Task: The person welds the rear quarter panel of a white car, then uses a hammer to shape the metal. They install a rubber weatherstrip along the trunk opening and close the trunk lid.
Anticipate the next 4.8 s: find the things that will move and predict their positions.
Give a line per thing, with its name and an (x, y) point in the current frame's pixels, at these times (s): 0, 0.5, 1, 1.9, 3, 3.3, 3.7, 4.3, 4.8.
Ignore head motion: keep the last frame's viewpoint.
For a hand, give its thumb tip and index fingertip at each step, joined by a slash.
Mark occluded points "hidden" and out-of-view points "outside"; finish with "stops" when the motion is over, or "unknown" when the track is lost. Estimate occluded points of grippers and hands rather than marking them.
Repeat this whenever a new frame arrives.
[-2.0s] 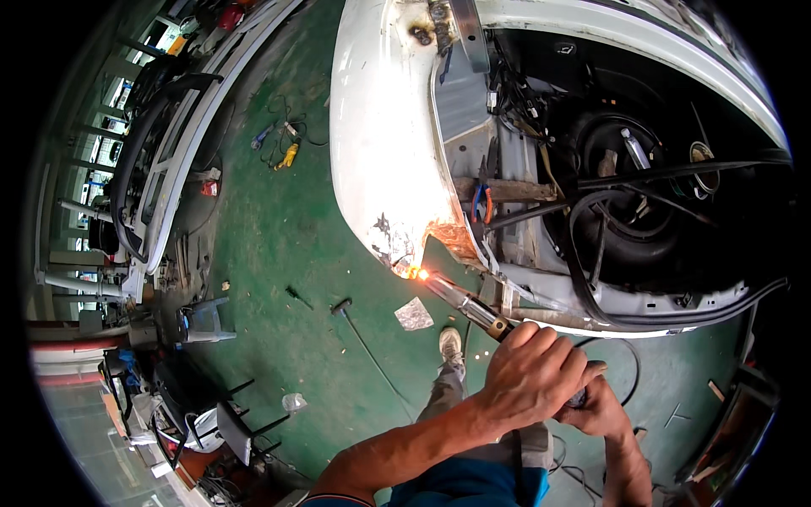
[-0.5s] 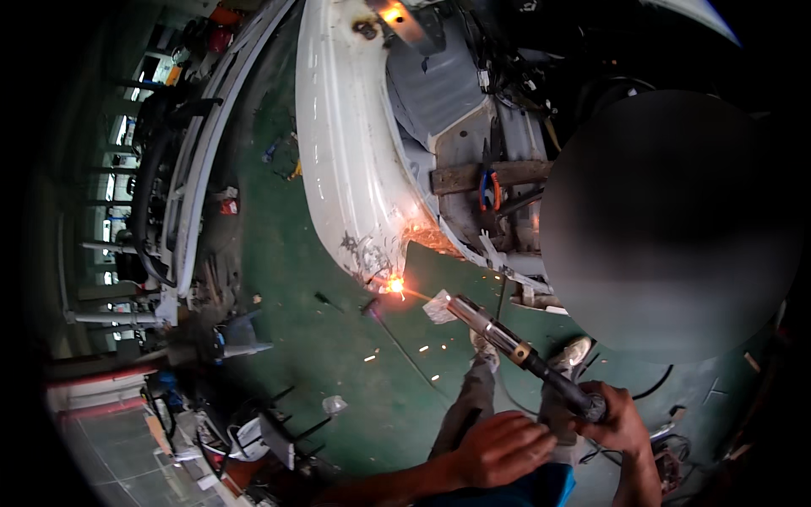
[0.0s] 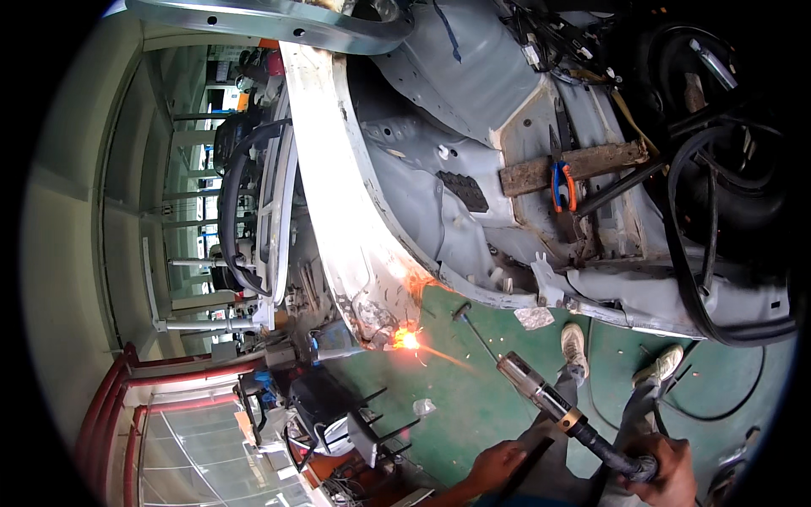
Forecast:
welding torch with red handle: (583, 431) (546, 414) (565, 394) (553, 386) (543, 392) (539, 390) (541, 390) (542, 407) (692, 395)
left hand: (525, 455)/(520, 445) (602, 506)/(618, 475) (640, 469)/(612, 467) (644, 462)/(601, 464) (643, 455)/(602, 463) (642, 452)/(598, 462) (639, 453)/(603, 459) (621, 461)/(609, 446) (609, 504)/(615, 491)
right hand: (623, 486)/(634, 441) (608, 497)/(618, 477) (621, 484)/(633, 462) (621, 478)/(634, 446) (610, 481)/(621, 453) (608, 477)/(620, 450) (609, 481)/(622, 453) (604, 485)/(616, 439) (670, 441)/(692, 405)

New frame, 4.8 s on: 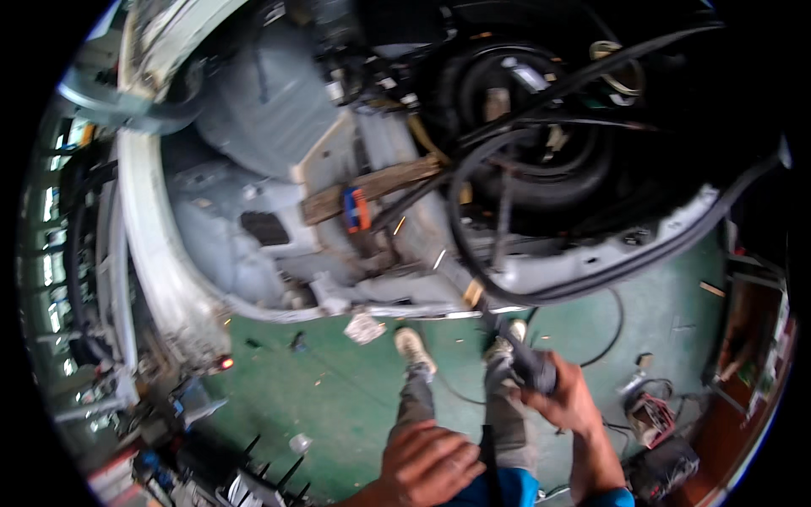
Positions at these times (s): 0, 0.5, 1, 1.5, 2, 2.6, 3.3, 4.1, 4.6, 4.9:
welding torch with red handle: (522, 355) (631, 254) (646, 252) (645, 280) (645, 280) (634, 288) (627, 185) (640, 194) stops
metal body hammer: (504, 213) (504, 213) (504, 213) (504, 213) (504, 213) (504, 213) (504, 213) (504, 213) (522, 194) (559, 266)
left hand: (480, 461)/(475, 449) (426, 442)/(421, 434) (390, 442)/(385, 433) (314, 420)/(311, 409) (340, 426)/(338, 414) (351, 429)/(348, 417) (363, 435)/(358, 423) (315, 440)/(306, 429) (140, 258)/(129, 228) (154, 214)/(133, 185)
right hand: (520, 397)/(529, 363) (619, 234)/(632, 227) (632, 246)/(641, 248) (518, 232)/(538, 231) (506, 230)/(530, 216) (579, 307)/(589, 306) (604, 213)/(624, 217) (528, 235)/(541, 222) (516, 220)/(518, 213) (536, 340)/(539, 299)

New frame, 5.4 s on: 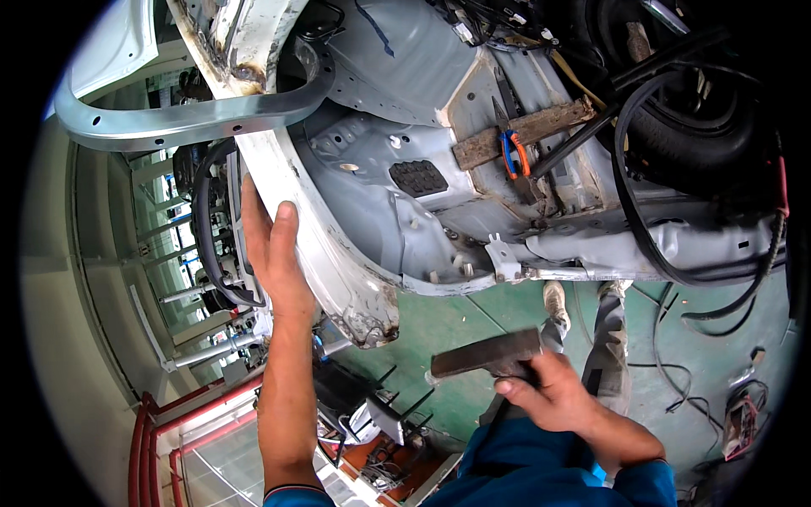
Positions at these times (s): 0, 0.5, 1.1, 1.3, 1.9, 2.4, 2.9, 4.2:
metal body hammer: (507, 374) (447, 365) (460, 353) (452, 346) (479, 333) (418, 347) (432, 345) (448, 336)
left hand: (286, 201)/(256, 176) (287, 192)/(264, 162) (288, 184)/(263, 156) (288, 182)/(261, 156) (278, 188)/(266, 155) (274, 191)/(279, 158) (274, 195)/(275, 161) (279, 194)/(270, 158)
right hand: (496, 389)/(501, 352) (450, 364)/(453, 341) (448, 358)/(462, 343) (450, 357)/(463, 345) (466, 332)/(457, 325) (410, 354)/(402, 360) (412, 354)/(406, 358) (428, 348)/(443, 332)

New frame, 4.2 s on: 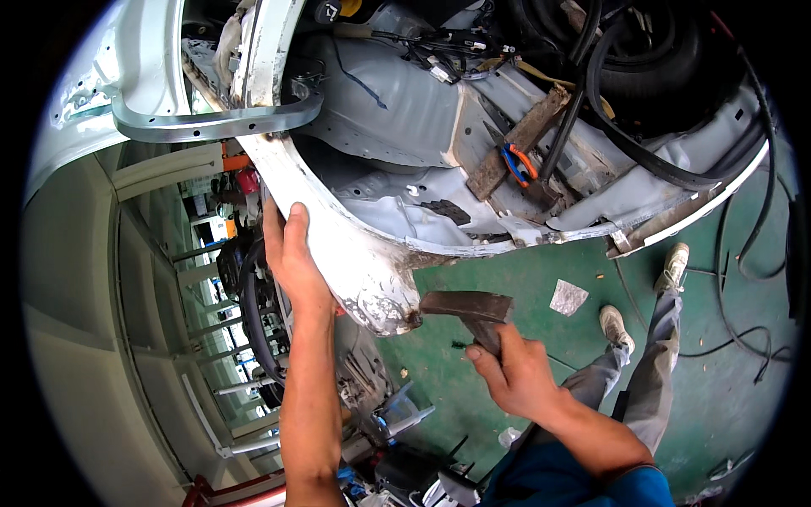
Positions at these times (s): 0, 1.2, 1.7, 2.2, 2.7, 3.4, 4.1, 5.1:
metal body hammer: (487, 332) (667, 335) (705, 350) (681, 390) (667, 378) (731, 411) (596, 373) (567, 405)
left hand: (293, 202)/(287, 186) (330, 182)/(285, 178) (406, 280)/(364, 250) (576, 415)/(574, 423) (527, 365)/(535, 363) (570, 388)/(572, 385) (617, 393)/(629, 397) (583, 406)/(580, 414)
right hand: (468, 351)/(482, 332) (664, 368)/(683, 359) (688, 388)/(709, 376) (674, 417)/(693, 400) (657, 410)/(676, 393) (727, 411)/(728, 418) (601, 439)/(617, 419) (715, 349)/(717, 341)

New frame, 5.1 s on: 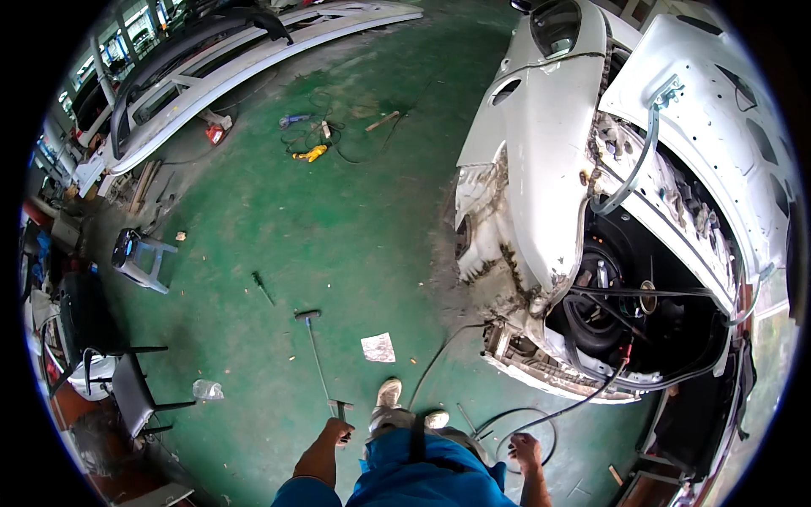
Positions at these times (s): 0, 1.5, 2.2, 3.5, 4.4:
welding torch with red handle: (627, 351) (627, 351) (623, 351) (429, 446) (458, 429)
metal body hammer: (341, 416) (389, 320) stops
left hand: (355, 427)/(350, 431) (348, 413)/(347, 410) (326, 432)/(324, 429) (305, 308)/(301, 305) (310, 332)/(309, 332)
right hand: (513, 439)/(511, 439) (547, 460)/(550, 464) (612, 364)/(617, 366) (425, 431)/(414, 430) (397, 437)/(393, 436)

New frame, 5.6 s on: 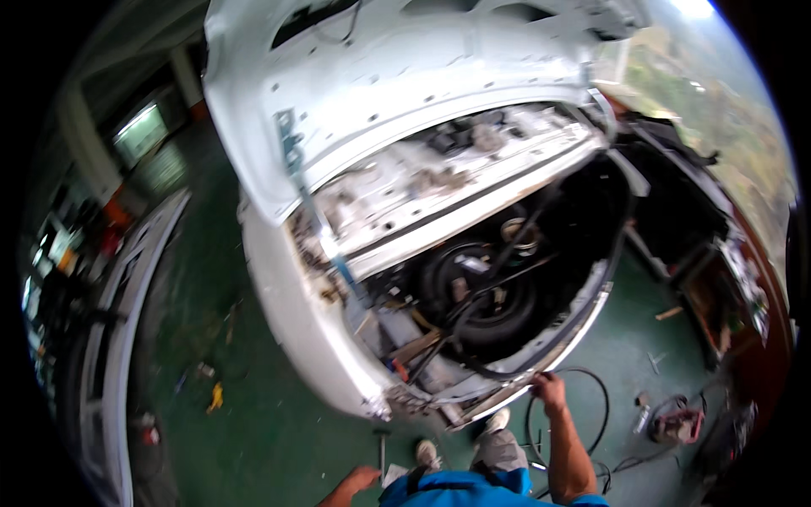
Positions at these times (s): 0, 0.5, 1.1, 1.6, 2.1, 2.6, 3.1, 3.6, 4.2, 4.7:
black rubber weatherstrip: (509, 248) (509, 248) (509, 248) (515, 244) (493, 239) (525, 205) (529, 191) (510, 209) (481, 218) (466, 228)
left hand: (377, 472)/(376, 478) (390, 495)/(392, 496) (415, 503)/(419, 502) outside (437, 434)/(422, 430) (443, 276)/(428, 264) (433, 271)/(416, 261) (428, 263)/(411, 253) (446, 256)/(439, 236) (443, 260)/(438, 243)
right hand: (533, 375)/(529, 375) (414, 352)/(402, 353) (416, 327)/(413, 337) (514, 254)/(511, 249) (470, 270)/(467, 266) (525, 210)/(527, 202) (548, 191)/(547, 175) (530, 206)/(529, 187) (494, 236)/(486, 207) (479, 250)/(465, 224)

